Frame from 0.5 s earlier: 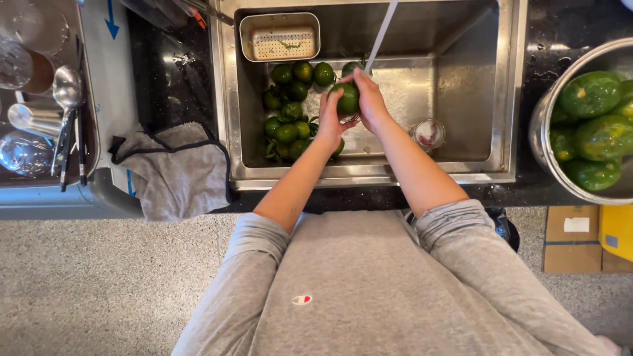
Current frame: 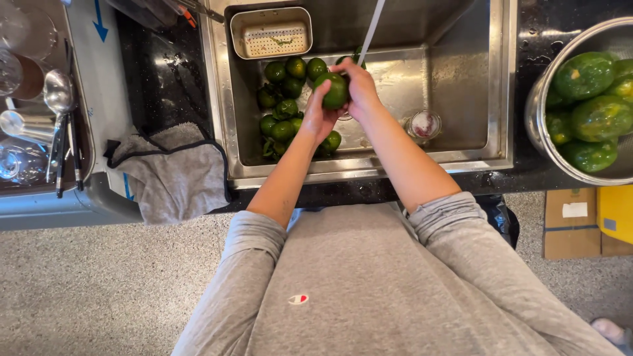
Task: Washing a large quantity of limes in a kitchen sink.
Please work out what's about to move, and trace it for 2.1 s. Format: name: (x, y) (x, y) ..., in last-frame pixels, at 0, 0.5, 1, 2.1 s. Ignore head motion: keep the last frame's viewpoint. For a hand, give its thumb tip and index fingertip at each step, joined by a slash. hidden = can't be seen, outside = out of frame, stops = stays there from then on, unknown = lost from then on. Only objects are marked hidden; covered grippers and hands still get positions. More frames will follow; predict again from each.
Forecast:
large green lime: (333, 90) (342, 104) (474, 133) (344, 45)
left hand: (323, 78)/(334, 74) (352, 96)/(350, 94) (478, 107)/(487, 128) (327, 23)/(347, 28)
right hand: (350, 57)/(340, 65) (378, 113)/(373, 111) (524, 172)/(525, 161) (339, 57)/(351, 25)

